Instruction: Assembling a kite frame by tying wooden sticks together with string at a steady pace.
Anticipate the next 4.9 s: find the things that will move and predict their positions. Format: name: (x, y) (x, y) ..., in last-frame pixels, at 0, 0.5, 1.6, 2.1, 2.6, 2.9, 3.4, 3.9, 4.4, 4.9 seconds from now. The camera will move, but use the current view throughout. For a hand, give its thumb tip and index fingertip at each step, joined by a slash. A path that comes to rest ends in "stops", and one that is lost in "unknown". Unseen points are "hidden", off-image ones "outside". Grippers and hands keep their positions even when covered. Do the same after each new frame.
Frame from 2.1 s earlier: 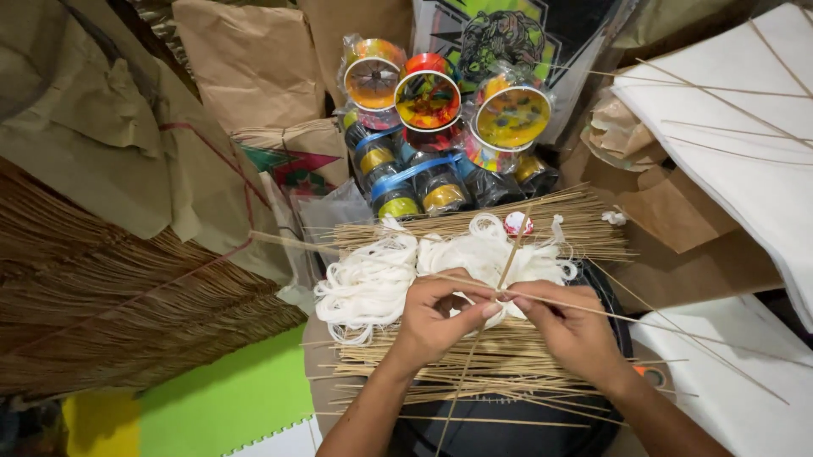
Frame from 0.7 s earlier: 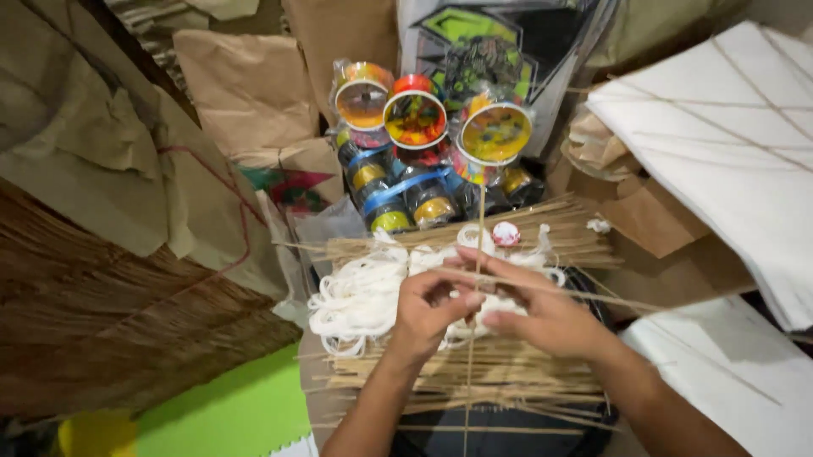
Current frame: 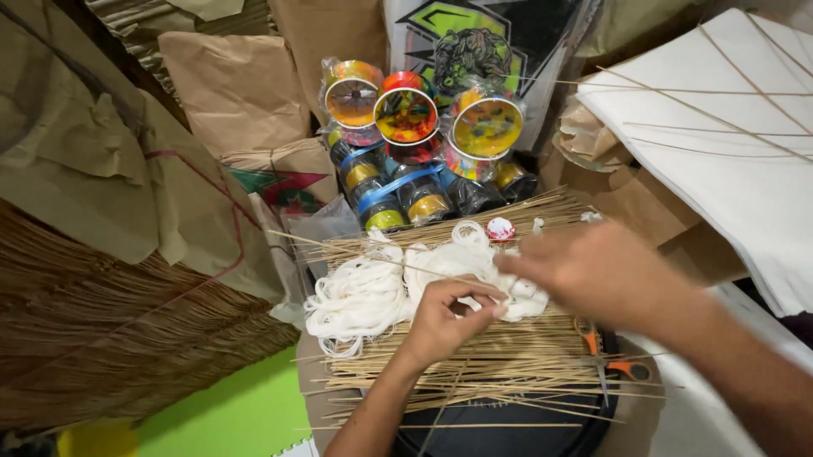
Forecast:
crossed wooden stick kite frame: (489, 293) (454, 313) (493, 286) (497, 308) (450, 206) (494, 230) (457, 311) (495, 254) (488, 246) (489, 271)
left hand: (504, 308)/(506, 298) (460, 336)/(454, 322) (487, 300)/(492, 287) (492, 326)/(492, 308) (453, 224)/(452, 212) (493, 249)/(492, 240) (456, 328)/(456, 313) (497, 275)/(495, 259) (489, 262)/(486, 249) (491, 287)/(489, 270)
right hand: (544, 268)/(500, 266) (540, 266)/(543, 276) (532, 301)/(484, 288) (487, 208)/(482, 223) (529, 345)/(520, 347) (600, 293)/(555, 281) (554, 218)/(550, 227) (500, 292)/(483, 232) (498, 254)/(490, 249) (502, 258)/(488, 263)

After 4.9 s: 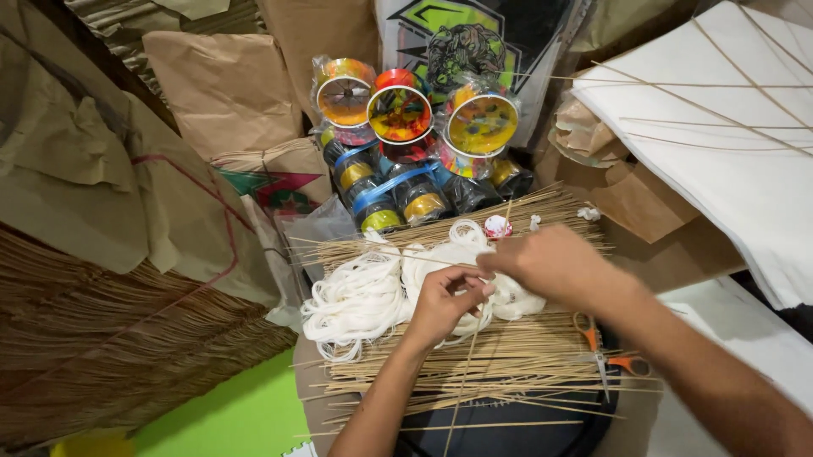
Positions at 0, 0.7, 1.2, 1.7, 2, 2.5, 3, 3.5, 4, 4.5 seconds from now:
crossed wooden stick kite frame: (489, 274) (470, 273) (493, 301) (456, 270) (481, 268) (481, 269) (492, 276) (528, 257) (556, 251) (627, 244)
left hand: (491, 290)/(489, 273) (471, 286)/(471, 277) (495, 322)/(494, 305) (457, 289)/(456, 277) (483, 285)/(482, 272) (484, 287)/(483, 273) (495, 294)/(491, 281) (488, 285)/(493, 273) (503, 288)/(506, 289) (505, 249)/(498, 255)
right hand: (502, 262)/(489, 267) (549, 247)/(537, 242) (507, 194)/(495, 198) (562, 275)/(560, 269) (480, 281)/(464, 241) (492, 276)/(483, 271) (497, 292)/(494, 270) (523, 259)/(521, 250) (560, 255)/(560, 247) (629, 248)/(626, 244)

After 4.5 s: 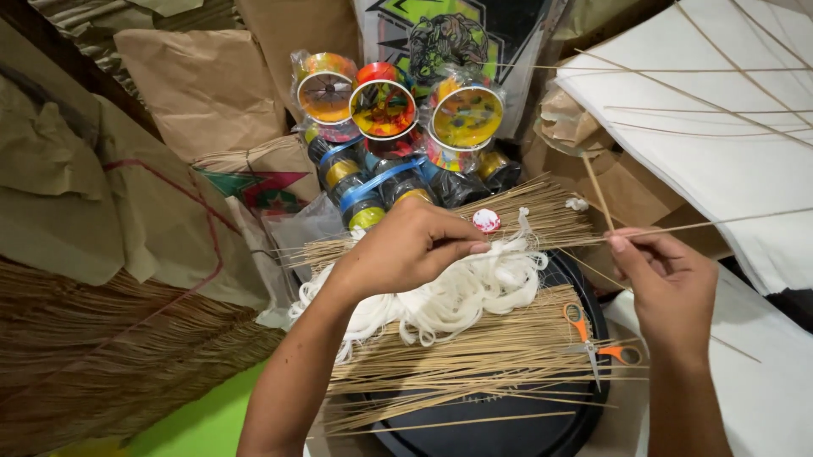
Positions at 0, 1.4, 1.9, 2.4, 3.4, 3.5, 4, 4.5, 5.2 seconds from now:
crossed wooden stick kite frame: (612, 236) (603, 242) (617, 282) (648, 240) (663, 258) (654, 207) (606, 281) (693, 276) (648, 215)
left hand: (487, 248)/(480, 254) (490, 285)/(496, 299) (511, 266)/(530, 261) (512, 240)/(510, 264) (538, 231)/(524, 263) (534, 266)/(539, 291) (496, 237)/(527, 243) (530, 218)/(563, 233) (539, 292)/(576, 304)
right hand: (615, 240)/(612, 236) (608, 252)/(610, 243) (636, 288)/(629, 282) (647, 246)/(655, 253) (661, 257)/(668, 257) (652, 211)/(676, 217) (619, 287)/(620, 289) (696, 277)/(693, 267) (646, 212)/(675, 221)

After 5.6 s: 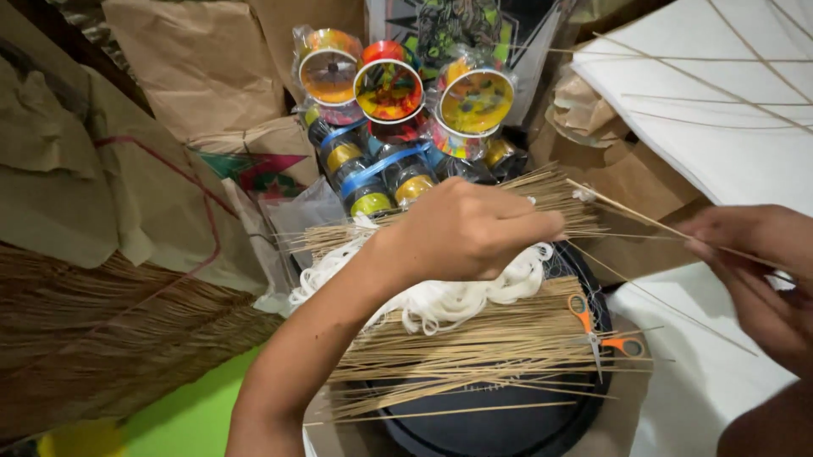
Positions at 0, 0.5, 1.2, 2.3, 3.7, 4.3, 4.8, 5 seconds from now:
crossed wooden stick kite frame: (692, 239) (674, 305) (648, 219) (576, 228) (511, 275) (509, 280) (515, 265) (516, 258)
left hand: (512, 221)/(550, 227) (593, 210)/(601, 208) (533, 215)/(569, 225) (506, 336)/(515, 347) (496, 286)/(503, 278) (499, 293)/(507, 298) (500, 275)/(510, 272) (504, 275)/(511, 267)
right hand: (696, 249)/(694, 236) (691, 293)/(695, 294) (651, 222)/(648, 219) (573, 234)/(579, 235) (508, 292)/(508, 290) (509, 299)/(510, 296) (510, 284)/(509, 280) (511, 276)/(515, 271)

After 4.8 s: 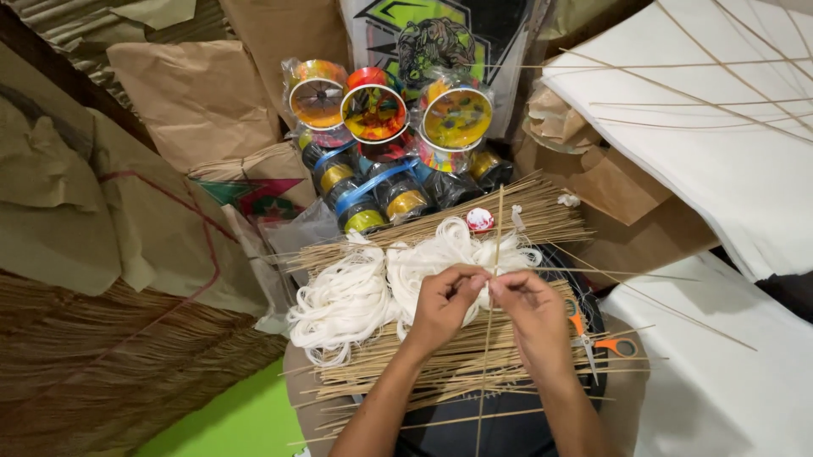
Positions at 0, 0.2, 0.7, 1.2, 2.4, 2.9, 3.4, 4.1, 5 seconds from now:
crossed wooden stick kite frame: (495, 269) (496, 262) (497, 263) (497, 268) (499, 267) (500, 273) (499, 271) (491, 272) (489, 286)
left hand: (482, 280)/(491, 276) (486, 279)/(491, 271) (490, 296)/(503, 299) (493, 298)/(506, 310) (479, 288)/(474, 270) (478, 286)/(483, 285) (483, 293)/(484, 299) (492, 292)/(494, 284) (497, 301)/(499, 292)
right hand: (492, 287)/(491, 284) (492, 280)/(496, 275) (492, 281)/(495, 275) (493, 276)/(494, 261) (496, 276)/(497, 263) (502, 279)/(500, 273) (498, 278)/(498, 270) (498, 279)/(492, 275) (532, 280)/(515, 280)

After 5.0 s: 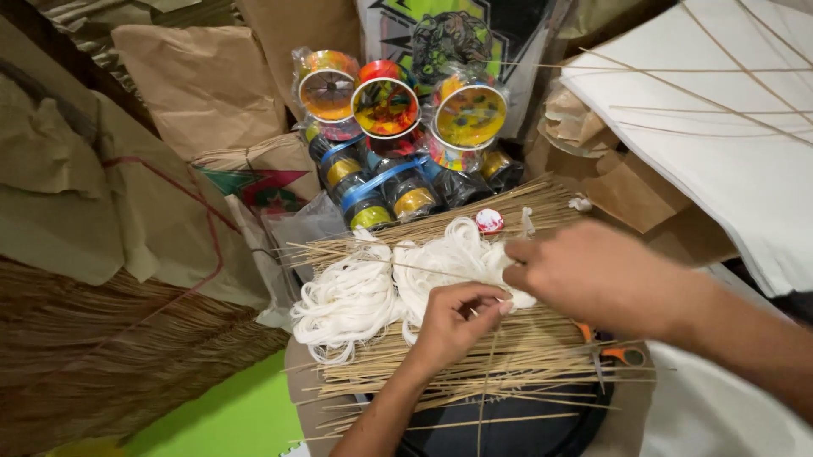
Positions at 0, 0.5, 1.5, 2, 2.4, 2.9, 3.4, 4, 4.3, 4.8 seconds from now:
crossed wooden stick kite frame: (502, 292) (472, 295) (465, 258) (470, 250) (478, 242) (502, 226) (513, 236) (522, 246) (525, 254) (490, 277)
left hand: (510, 307)/(511, 298) (476, 313)/(477, 302) (466, 277)/(467, 269) (473, 268)/(473, 261) (482, 255)/(480, 246) (498, 243)/(500, 236) (507, 252)/(512, 242) (512, 262)/(518, 254) (517, 270)/(522, 260) (493, 289)/(494, 283)
right hand: (547, 288)/(529, 287) (510, 259)/(502, 271) (472, 263)/(455, 240) (480, 260)/(473, 254) (489, 258)/(483, 252) (510, 256)/(504, 250) (526, 263)/(519, 258) (535, 269)/(529, 263) (538, 269)/(532, 266) (502, 295)/(498, 291)

